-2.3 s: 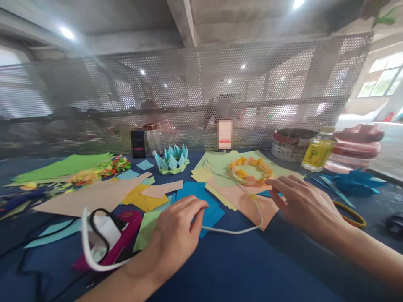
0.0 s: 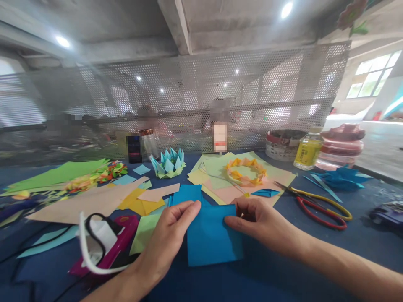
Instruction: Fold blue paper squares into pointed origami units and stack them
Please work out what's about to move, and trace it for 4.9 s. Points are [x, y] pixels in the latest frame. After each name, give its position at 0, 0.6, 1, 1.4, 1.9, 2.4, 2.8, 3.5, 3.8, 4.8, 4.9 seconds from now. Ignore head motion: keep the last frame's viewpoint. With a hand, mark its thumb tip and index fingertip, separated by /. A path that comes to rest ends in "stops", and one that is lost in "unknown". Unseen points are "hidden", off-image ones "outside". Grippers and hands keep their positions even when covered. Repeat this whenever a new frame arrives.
blue paper square: [214, 235] [218, 226] [212, 210] [215, 214] [216, 212] [215, 214] [216, 216] [215, 219] [212, 223] stops
left hand: [203, 202]/[202, 219] [218, 212]/[217, 206] [211, 203]/[209, 198] [217, 214]/[215, 214] [222, 220]/[219, 207] [219, 216]/[217, 209] [218, 217]/[213, 207] [222, 222]/[217, 223] [224, 229]/[213, 250] [227, 240]/[217, 249] [226, 237]/[217, 248]
right hand: [224, 217]/[233, 226] [225, 207]/[233, 217] [237, 207]/[229, 194] [225, 214]/[234, 218] [226, 208]/[240, 213] [225, 207]/[226, 211] [226, 207]/[231, 220] [226, 212]/[229, 225] [224, 221]/[230, 227] [222, 233]/[222, 227] [222, 232]/[221, 227]

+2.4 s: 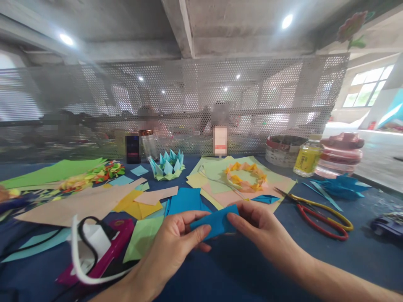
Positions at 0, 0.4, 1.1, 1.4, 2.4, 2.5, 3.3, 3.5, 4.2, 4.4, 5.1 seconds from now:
blue paper square: [215, 222] [216, 224] [215, 228] [212, 232] [213, 234] [213, 234] [213, 230] [214, 229] [218, 224] [220, 227] [219, 218]
left hand: [219, 223]/[217, 216] [217, 225]/[212, 213] [222, 230]/[216, 231] [224, 238]/[211, 260] [226, 250]/[215, 258] [226, 246]/[215, 258] [221, 245]/[215, 248] [222, 243]/[214, 248] [221, 235]/[213, 244] [221, 235]/[214, 247] [217, 227]/[204, 243]
right hand: [225, 214]/[226, 218] [226, 215]/[230, 228] [226, 220]/[229, 233] [224, 229]/[230, 236] [222, 242]/[222, 236] [221, 241]/[221, 236] [221, 236]/[223, 226] [222, 234]/[225, 223] [225, 228]/[229, 219] [227, 227]/[230, 218] [236, 213]/[236, 206]

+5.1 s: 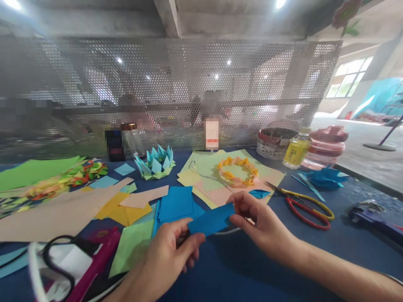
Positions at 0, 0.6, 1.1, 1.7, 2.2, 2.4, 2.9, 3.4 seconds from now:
blue paper square: [212, 221] [212, 222] [212, 217] [211, 223] [218, 235] [216, 242] [212, 252] [212, 253]
left hand: [210, 231]/[197, 246] [208, 233]/[187, 250] [208, 229]/[188, 250] [197, 208]/[199, 222] [208, 216]/[205, 226] [204, 212]/[205, 224] [209, 233]/[208, 233] [212, 246]/[211, 228]
right hand: [229, 214]/[229, 207] [232, 211]/[234, 206] [231, 205]/[231, 200] [233, 208]/[227, 199] [234, 206]/[226, 200] [235, 209]/[225, 202] [233, 217]/[222, 209] [231, 217]/[221, 210]

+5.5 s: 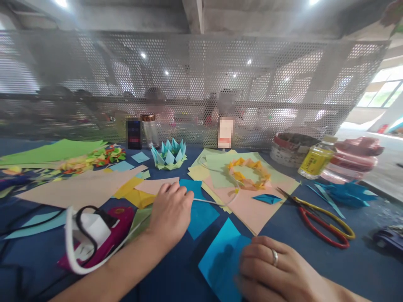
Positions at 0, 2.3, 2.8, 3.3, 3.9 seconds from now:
blue paper square: hidden [228, 243] [228, 246] [228, 247] [227, 256]
white charging cable: [198, 200] [196, 218] stops

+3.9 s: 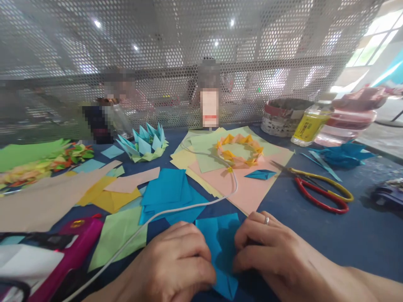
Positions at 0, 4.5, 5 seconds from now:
right hand: [250, 254]/[236, 280] [232, 286]/[241, 292] [233, 278]/[240, 294]

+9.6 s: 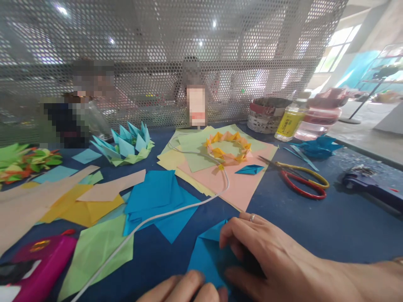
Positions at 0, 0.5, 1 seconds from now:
blue paper square: [211, 258] [209, 259] [220, 263]
right hand: [242, 264]/[225, 254] [234, 275]/[222, 250] [253, 262]/[229, 259]

